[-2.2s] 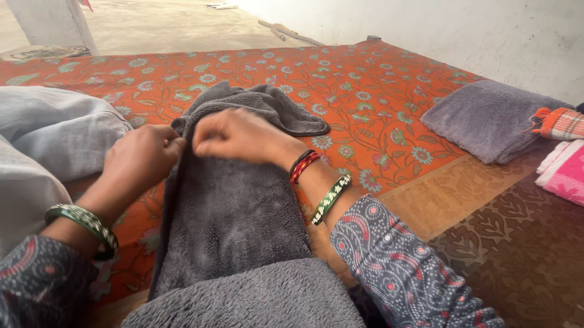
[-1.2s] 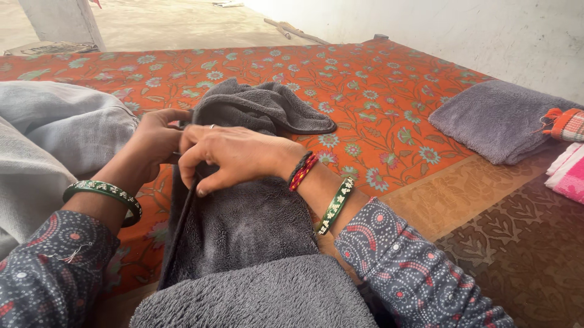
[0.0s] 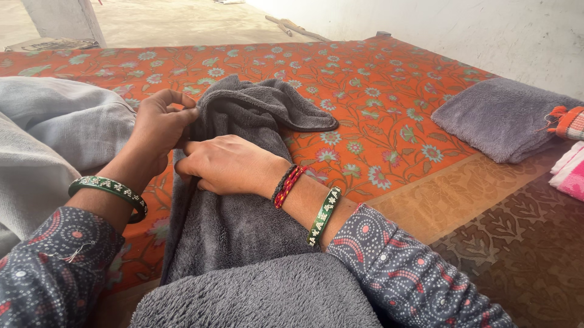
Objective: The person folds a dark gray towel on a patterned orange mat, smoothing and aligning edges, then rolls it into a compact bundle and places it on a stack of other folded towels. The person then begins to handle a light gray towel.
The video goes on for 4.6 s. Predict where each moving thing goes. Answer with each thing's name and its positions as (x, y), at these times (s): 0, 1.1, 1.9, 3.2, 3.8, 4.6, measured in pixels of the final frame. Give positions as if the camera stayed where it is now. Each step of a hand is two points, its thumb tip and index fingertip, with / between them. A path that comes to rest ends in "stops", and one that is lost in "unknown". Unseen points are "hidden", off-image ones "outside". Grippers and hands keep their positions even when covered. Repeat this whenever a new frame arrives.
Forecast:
dark gray towel: (245, 217) (240, 220) (241, 212) (236, 209) (237, 205) (234, 202)
left hand: (198, 109)/(195, 106) (195, 140)/(182, 132) (195, 104)/(184, 111) (198, 124)/(186, 127) (201, 140)/(181, 115) (194, 138)/(190, 108)
right hand: (199, 186)/(189, 177) (186, 191)/(177, 184) (208, 166)/(201, 157) (254, 131)/(258, 124) (265, 126)/(258, 117) (245, 129)/(255, 113)

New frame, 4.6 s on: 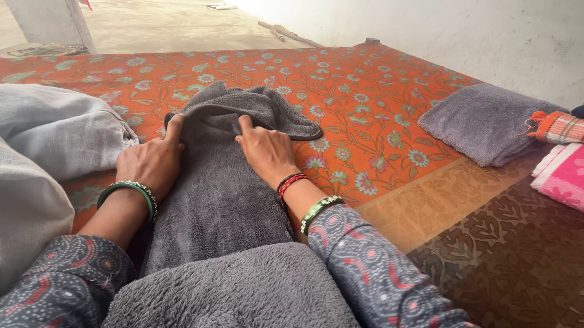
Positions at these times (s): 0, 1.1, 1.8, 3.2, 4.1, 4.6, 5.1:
dark gray towel: (224, 211) (235, 221) (221, 237) (246, 308) outside (255, 284) (246, 245)
left hand: (183, 148)/(179, 119) (259, 220)/(256, 183) (244, 207)/(256, 197) (216, 302)/(205, 285) outside outside/(260, 213) (249, 219)/(249, 154)
right hand: (234, 138)/(244, 123) (204, 162)/(195, 161) (201, 170)/(194, 169) (263, 315)/(262, 281) outside (333, 217)/(273, 228) (322, 215)/(273, 203)

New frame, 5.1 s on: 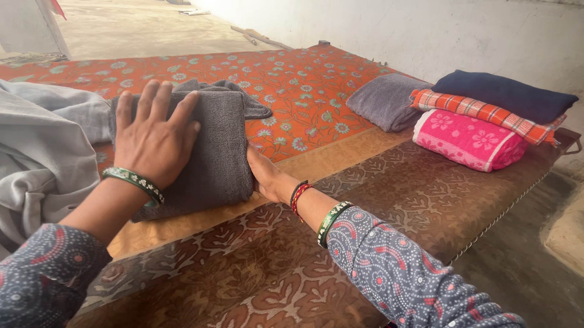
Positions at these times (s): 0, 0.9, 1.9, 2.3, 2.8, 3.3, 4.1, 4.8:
dark gray towel: (196, 150) (189, 145) (197, 214) (200, 224) (203, 226) (199, 210) (200, 232) (198, 228)
left hand: (194, 128)/(192, 93) (222, 199)/(204, 147) (233, 268)/(246, 225) (203, 213)/(187, 178) (220, 219)/(192, 157) (252, 252)/(229, 177) (219, 233)/(198, 188) (198, 214)/(188, 188)
right hand: (240, 133)/(219, 138) (226, 155)/(240, 139) (202, 202)/(194, 182) (202, 198)/(197, 180) (202, 208)/(193, 179) (202, 212)/(191, 179) (203, 211)/(196, 177) (198, 211)/(197, 182)

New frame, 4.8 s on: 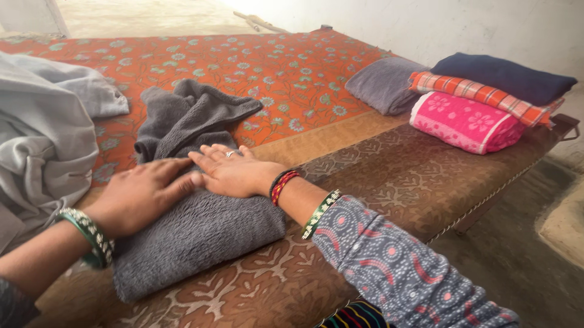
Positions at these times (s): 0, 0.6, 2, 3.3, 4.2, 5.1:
dark gray towel: (193, 196) (197, 193) (198, 163) (195, 158) (196, 154) (200, 161)
left hand: (193, 181)/(184, 158) (151, 138)/(131, 160) (185, 79)/(184, 51) (172, 61)/(174, 68) (157, 34)/(179, 46) (141, 95)/(136, 92)
right hand: (193, 179)/(193, 152) (178, 164)/(202, 157) (193, 68)/(193, 71) (194, 16)/(187, 33) (170, 55)/(182, 61) (191, 51)/(195, 55)

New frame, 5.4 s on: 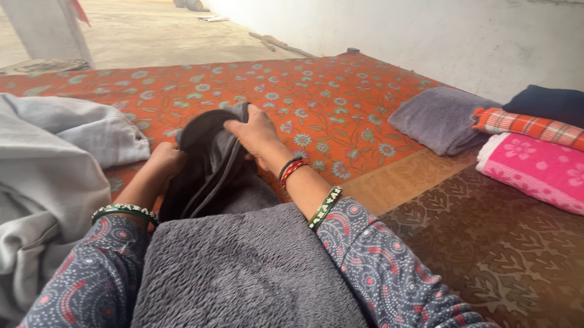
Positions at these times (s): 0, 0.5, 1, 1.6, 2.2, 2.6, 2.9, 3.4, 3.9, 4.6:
dark gray towel: (233, 232) (232, 230) (228, 222) (229, 219) (224, 220) (225, 222) (221, 216) stops
left hand: (188, 159)/(189, 163) (198, 153)/(201, 140) (173, 120)/(169, 112) (185, 141)/(175, 130) (196, 134)/(195, 129) (190, 154)/(204, 142) (166, 138)/(179, 132) (175, 115)/(174, 110) (163, 121)/(146, 113) (210, 105)/(215, 120)
right hand: (225, 121)/(229, 112) (226, 132)/(232, 125) (240, 106)/(241, 114) (254, 88)/(254, 91) (234, 109)/(243, 105) (235, 103)/(230, 109) (251, 80)/(246, 88) (248, 76)/(246, 79) (252, 74)/(252, 76) (226, 76)/(226, 76)

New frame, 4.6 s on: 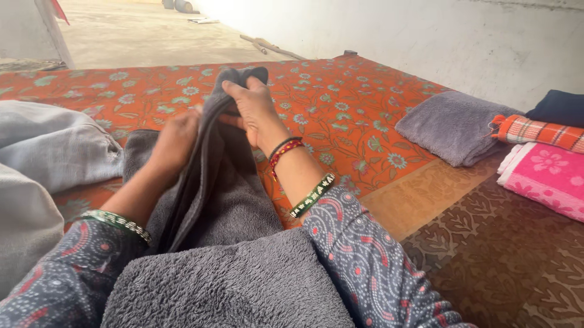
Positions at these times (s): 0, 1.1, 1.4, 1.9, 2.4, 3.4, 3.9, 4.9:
dark gray towel: (219, 237) (212, 233) (213, 232) (214, 241) (215, 237) (212, 236) (216, 235) (204, 242)
left hand: (204, 112)/(210, 129) (147, 130)/(152, 136) (134, 121)/(137, 125) (155, 131)/(148, 105) (161, 133)/(139, 123) (161, 149)/(146, 126) (150, 132)/(138, 108) (167, 128)/(151, 93)
right hand: (223, 79)/(223, 79) (228, 130)/(229, 125) (227, 98)/(224, 86) (205, 128)/(206, 126) (224, 130)/(242, 116) (173, 208)/(148, 208) (156, 191)/(135, 176) (145, 229)/(121, 218)

